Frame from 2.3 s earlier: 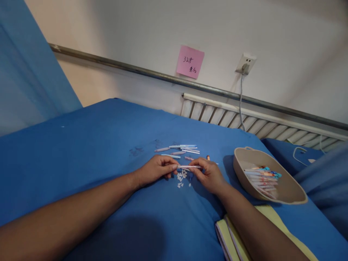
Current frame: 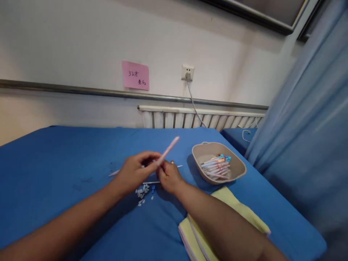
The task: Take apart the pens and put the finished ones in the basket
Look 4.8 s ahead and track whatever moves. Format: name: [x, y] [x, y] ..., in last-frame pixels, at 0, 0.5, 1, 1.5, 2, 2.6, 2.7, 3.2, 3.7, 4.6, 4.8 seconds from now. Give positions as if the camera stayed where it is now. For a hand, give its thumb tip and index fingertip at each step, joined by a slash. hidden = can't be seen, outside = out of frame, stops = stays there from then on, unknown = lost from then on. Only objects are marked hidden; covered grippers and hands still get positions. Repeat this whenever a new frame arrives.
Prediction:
light blue pen barrel: [117, 184] [117, 184] [117, 184] [117, 184] [117, 184] [117, 184] [117, 184] [114, 186] [113, 182] [112, 186] [114, 192]
white pen refill: [152, 183] [152, 183] [152, 183] [152, 183] [147, 189] [148, 188] [148, 187] [152, 179] [152, 178] [148, 180] [145, 184]
left hand: [163, 164]/[164, 160] [214, 158]/[213, 160] [181, 158]/[183, 158] [118, 179]/[122, 176] [125, 186]/[131, 184] [124, 186]/[130, 179] [125, 186]/[130, 179] [123, 184]/[126, 182] [122, 180]/[126, 178] [123, 184]/[130, 181] [128, 188]/[133, 185]

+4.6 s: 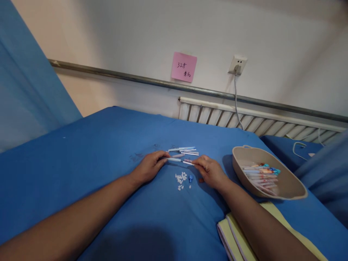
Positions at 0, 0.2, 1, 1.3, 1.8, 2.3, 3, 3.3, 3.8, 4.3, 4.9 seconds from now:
light blue pen barrel: [173, 159] [177, 165] [178, 169] [176, 155] [174, 160] [174, 157] [172, 159] [173, 160] [180, 164] [181, 165] [176, 166]
white pen refill: [189, 163] [187, 166] [192, 167] [182, 148] [188, 160] [187, 155] [187, 157] [188, 159] hidden hidden hidden
pen top with orange figure: hidden hidden hidden hidden hidden [207, 158] [200, 156] [200, 157] [196, 161] [194, 163] [193, 167]
left hand: [168, 160]/[172, 159] [172, 165]/[175, 164] [178, 173]/[182, 173] [175, 163]/[176, 161] [175, 164]/[176, 160] [174, 160]/[174, 158] [174, 162]/[174, 159] [175, 163]/[175, 160] [177, 165]/[177, 165] [178, 167]/[177, 168] [178, 168]/[178, 166]
right hand: [196, 166]/[190, 165] [193, 166]/[188, 166] [217, 147]/[197, 150] [201, 157]/[200, 155] [198, 164]/[195, 161] [207, 159]/[209, 158] [201, 155]/[203, 153] [199, 156]/[200, 155] [193, 161]/[196, 159] [193, 161]/[195, 162] [189, 169]/[188, 168]

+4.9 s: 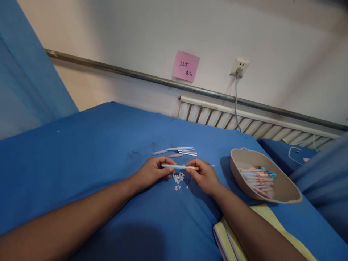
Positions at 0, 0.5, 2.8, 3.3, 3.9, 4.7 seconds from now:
left hand: [176, 168]/[176, 166] [175, 163]/[174, 163] [247, 164]/[248, 164] [219, 152]/[220, 150] [169, 156]/[172, 156] [167, 156]/[171, 157]

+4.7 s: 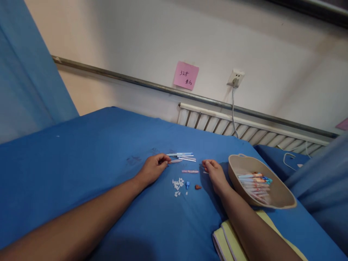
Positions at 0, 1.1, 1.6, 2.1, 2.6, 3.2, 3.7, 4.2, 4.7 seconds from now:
pale pink pen barrel: [176, 161] [176, 161] [176, 161] [176, 161] [176, 162] [172, 153] [169, 148] [169, 150] [165, 145]
white pen refill: [188, 159] [188, 159] [188, 159] [188, 159] [185, 162] [182, 164] [181, 164] [176, 165] [179, 160]
right hand: [205, 161]/[203, 163] [203, 157]/[201, 159] [204, 155]/[201, 158] [194, 158]/[192, 157] [191, 164]/[188, 163] [190, 166]/[187, 166] [189, 167]/[186, 166] [183, 168]/[182, 167] [185, 165]/[181, 165]

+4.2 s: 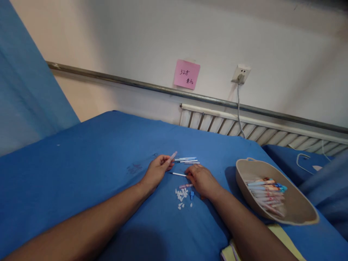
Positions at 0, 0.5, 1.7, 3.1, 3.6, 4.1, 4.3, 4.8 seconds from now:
pale pink pen barrel: [172, 157] [167, 152] [168, 157] [172, 158] [182, 174] [185, 173] [178, 166] [176, 165]
white pen refill: [179, 174] [182, 168] [190, 161] [187, 165] [193, 175] [194, 166] [185, 156] [183, 154]
left hand: [174, 158]/[172, 159] [170, 154]/[168, 154] [173, 158]/[170, 159] [174, 157]/[171, 160] [186, 176]/[183, 175] [186, 179]/[188, 176] [180, 168]/[183, 165] [177, 166]/[180, 164]
right hand: [188, 176]/[186, 174] [189, 173]/[185, 173] [194, 166]/[193, 167] [193, 170]/[191, 171] [197, 165]/[188, 162] [215, 151]/[199, 153] [200, 160]/[200, 160] unknown

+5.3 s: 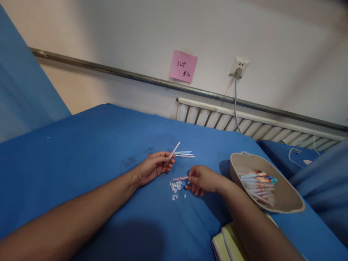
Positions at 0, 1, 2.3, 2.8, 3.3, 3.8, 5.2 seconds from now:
pale pink pen barrel: [170, 157] [170, 158] [169, 159] [172, 159] [174, 162] [176, 164] [175, 161]
white pen refill: [177, 146] [177, 147] [176, 148] [183, 154] [183, 159] hidden hidden
pink patterned pen top: [181, 178] [181, 176] [180, 170] [193, 153] [193, 156] [189, 162] [189, 161]
left hand: [172, 160]/[174, 157] [172, 159]/[174, 158] [171, 160]/[174, 158] [174, 161]/[176, 162] [175, 164]/[178, 164] [174, 167]/[178, 167] [173, 156]/[173, 161]
right hand: [188, 180]/[188, 180] [189, 180]/[191, 178] [182, 173]/[184, 171] [202, 151]/[201, 155] [198, 154]/[197, 158] [188, 161]/[188, 164] [187, 162]/[187, 163]

